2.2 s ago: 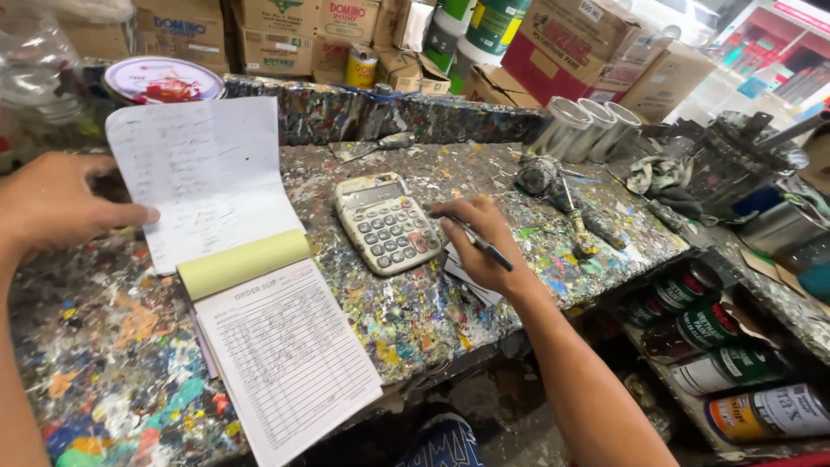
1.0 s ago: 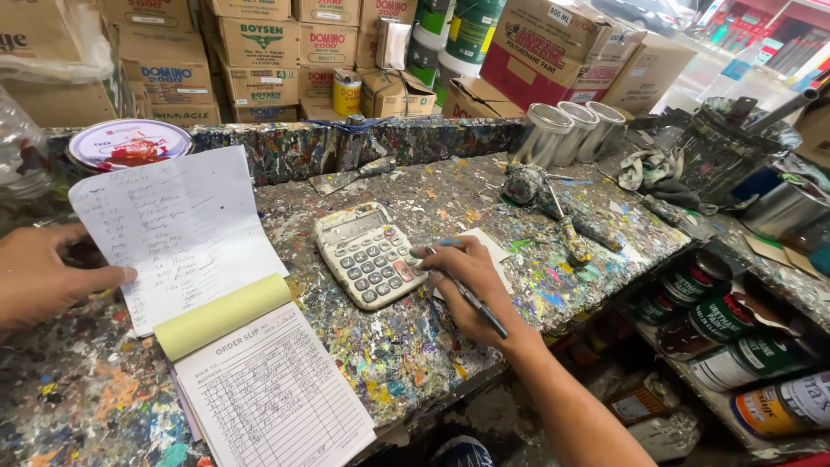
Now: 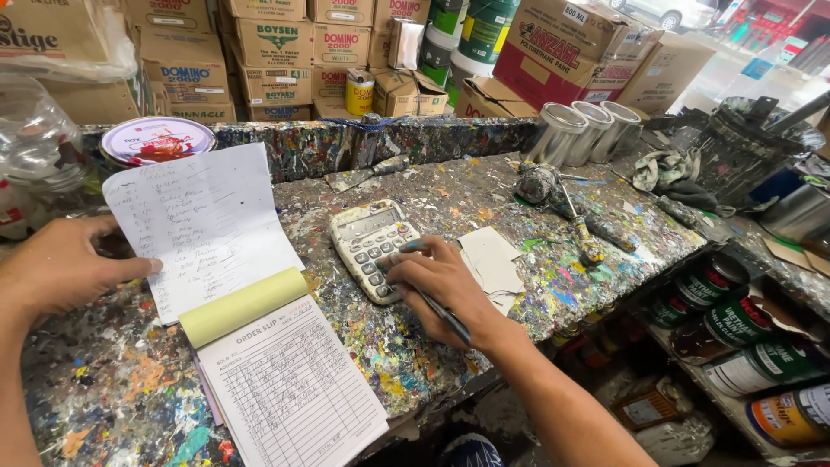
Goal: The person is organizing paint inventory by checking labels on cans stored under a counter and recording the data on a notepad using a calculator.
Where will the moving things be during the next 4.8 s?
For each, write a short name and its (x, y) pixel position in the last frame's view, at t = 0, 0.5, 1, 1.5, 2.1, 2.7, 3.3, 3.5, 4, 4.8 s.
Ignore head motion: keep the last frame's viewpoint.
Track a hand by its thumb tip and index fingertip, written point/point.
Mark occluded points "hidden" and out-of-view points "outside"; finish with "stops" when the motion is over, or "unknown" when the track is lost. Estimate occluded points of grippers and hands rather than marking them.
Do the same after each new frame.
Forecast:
black ballpoint pen: (438, 311) (449, 337) (473, 315) (413, 409) (418, 328) (407, 350) (413, 348) (414, 343) (415, 332) (432, 325)
left hand: (158, 265)/(143, 232) (157, 267)/(141, 235) (153, 267)/(115, 228) (244, 285)/(235, 266) (324, 363)/(322, 255) (335, 371)/(328, 254) (336, 373)/(329, 255) (336, 371)/(329, 255) (338, 358)/(327, 246) (146, 274)/(106, 216)
right hand: (399, 290)/(390, 285) (399, 307)/(386, 304) (434, 282)/(422, 278) (366, 382)/(356, 372) (353, 351)/(366, 356) (347, 364)/(373, 371) (348, 361)/(382, 368) (351, 360)/(382, 366) (357, 350)/(380, 360) (371, 328)/(367, 325)

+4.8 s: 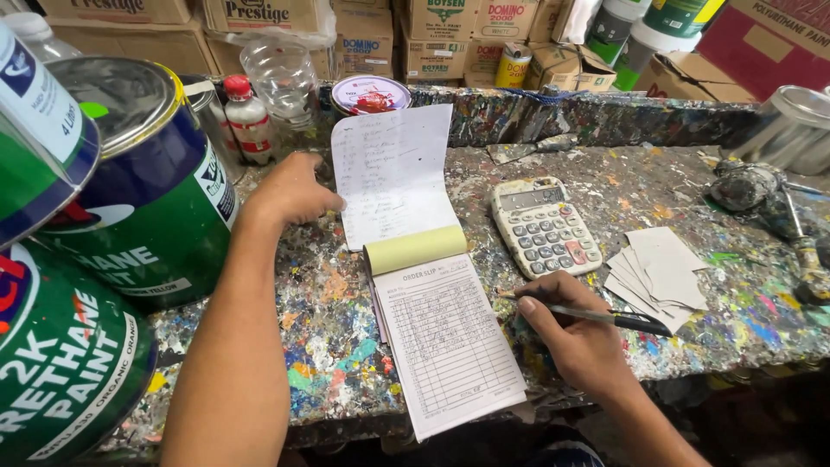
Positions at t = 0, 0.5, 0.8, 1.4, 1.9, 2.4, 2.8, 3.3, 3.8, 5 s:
black ballpoint pen: (590, 315) (589, 316) (589, 320) (583, 323) (503, 362) (503, 372) (508, 365) (510, 365) (532, 345) (531, 348)
left hand: (340, 208)/(317, 157) (336, 208)/(332, 174) (336, 208)/(318, 161) (340, 208)/(323, 160) (341, 211)/(325, 161) (345, 207)/(336, 171) (346, 207)/(333, 169) (346, 208)/(339, 174) (345, 208)/(331, 166) (344, 207)/(333, 170)
right hand: (522, 302)/(517, 297) (521, 303)/(516, 299) (520, 303)/(512, 293) (516, 300)/(513, 283) (437, 357)/(465, 372) (435, 363)/(464, 375) (438, 359)/(470, 373) (442, 357)/(474, 372) (458, 346)/(488, 362) (459, 344)/(492, 362)

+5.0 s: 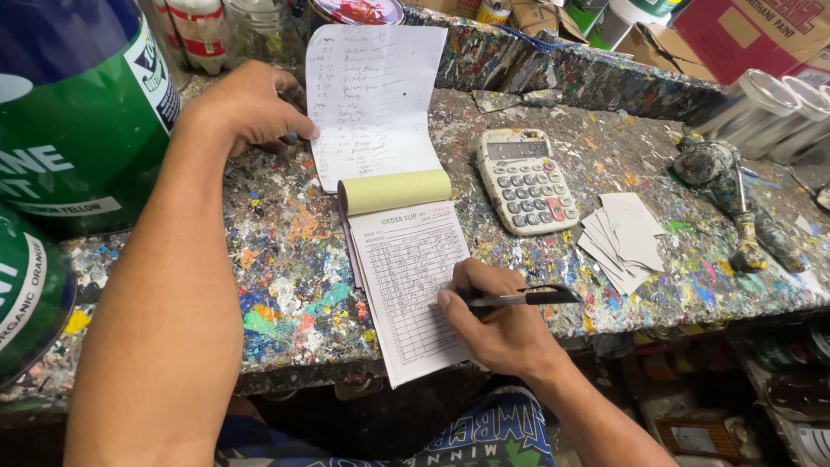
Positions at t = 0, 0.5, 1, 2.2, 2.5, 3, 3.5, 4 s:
black ballpoint pen: (512, 298) (522, 292) (521, 299) (528, 290) (539, 284) (542, 283) (542, 285) (537, 288)
right hand: (438, 292)/(471, 312) (452, 289)/(482, 306) (447, 290)/(478, 308) (457, 281)/(484, 301) (472, 274)/(467, 261) (468, 281)/(488, 300) stops

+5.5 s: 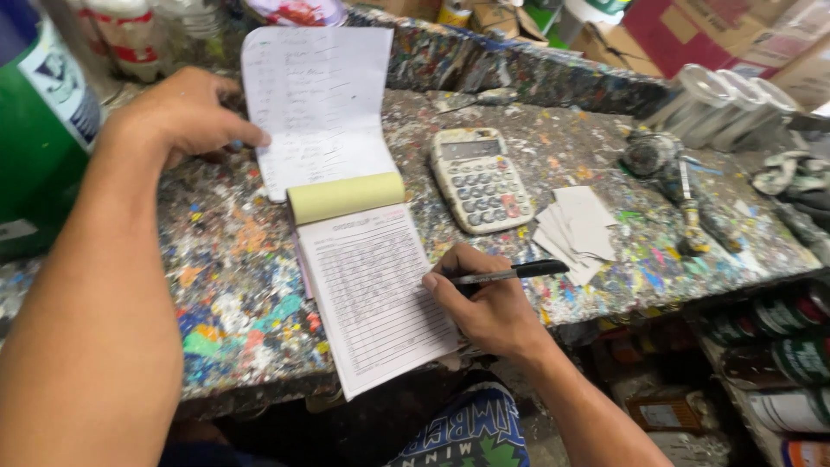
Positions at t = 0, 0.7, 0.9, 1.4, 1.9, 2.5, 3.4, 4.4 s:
black ballpoint pen: (499, 275) (549, 225) (547, 262) (548, 290) (552, 254) (560, 284) (501, 296) (499, 299)
left hand: (264, 146)/(253, 105) (266, 149)/(235, 95) (266, 146)/(237, 98) (260, 148)/(247, 110) (265, 141)/(247, 108) (267, 144)/(248, 109) (273, 145)/(236, 102) (273, 151)/(259, 109)
right hand: (432, 276)/(445, 287) (519, 195)/(506, 176) (506, 221)/(489, 207) (499, 243)/(481, 234) (518, 215)/(507, 208) (527, 241)/(513, 228) (443, 289)/(460, 306) (435, 295)/(451, 306)

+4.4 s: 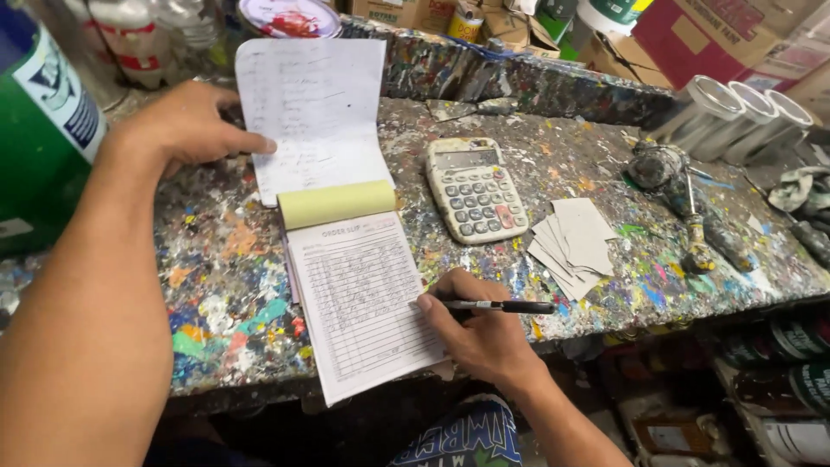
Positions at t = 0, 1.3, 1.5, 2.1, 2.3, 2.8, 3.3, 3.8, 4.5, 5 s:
black ballpoint pen: (486, 305) (495, 302) (501, 292) (527, 293) (529, 294) (526, 295) (516, 304) (436, 312) (437, 325) (436, 326)
left hand: (270, 152)/(259, 110) (270, 150)/(269, 120) (270, 151)/(267, 119) (266, 141)/(248, 103) (262, 139)/(260, 117) (261, 148)/(264, 122) (270, 137)/(272, 121) (272, 139)/(273, 118) (272, 140)/(278, 129) (272, 141)/(278, 129)
right hand: (422, 298)/(438, 311) (429, 293)/(453, 311) (436, 287)/(450, 302) (456, 283)/(461, 299) (455, 284)/(460, 300) (454, 284)/(457, 298) (450, 280)/(445, 272) (357, 317)/(373, 331) (358, 324)/(387, 339) (358, 325)/(387, 341)

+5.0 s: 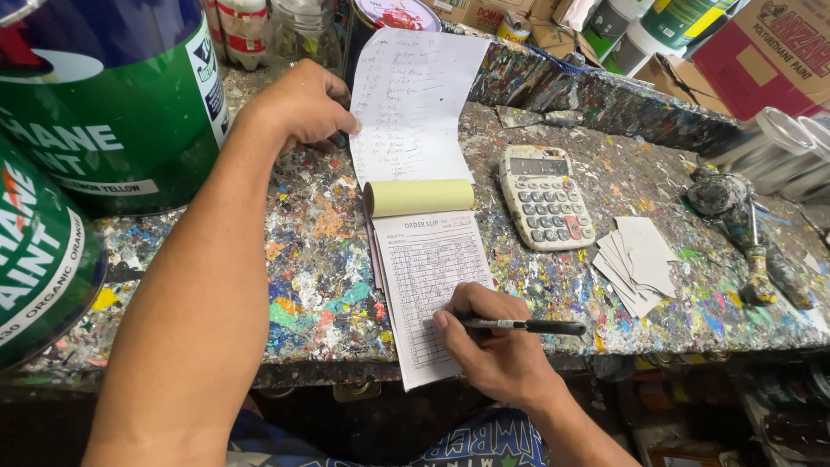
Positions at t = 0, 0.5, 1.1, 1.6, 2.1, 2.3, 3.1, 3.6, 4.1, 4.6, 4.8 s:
black ballpoint pen: (512, 326) (512, 327) (524, 316) (533, 305) (536, 312) (538, 310) (544, 307) (565, 300) (558, 306) (561, 303) (570, 294)
right hand: (434, 316)/(460, 335) (436, 315)/(461, 334) (449, 310)/(480, 331) (460, 305)/(489, 327) (462, 306)/(487, 328) (461, 306)/(489, 328) (469, 301)/(497, 326) (490, 293)/(515, 319) (483, 299)/(509, 322) (488, 296)/(515, 321) (495, 292)/(522, 315)

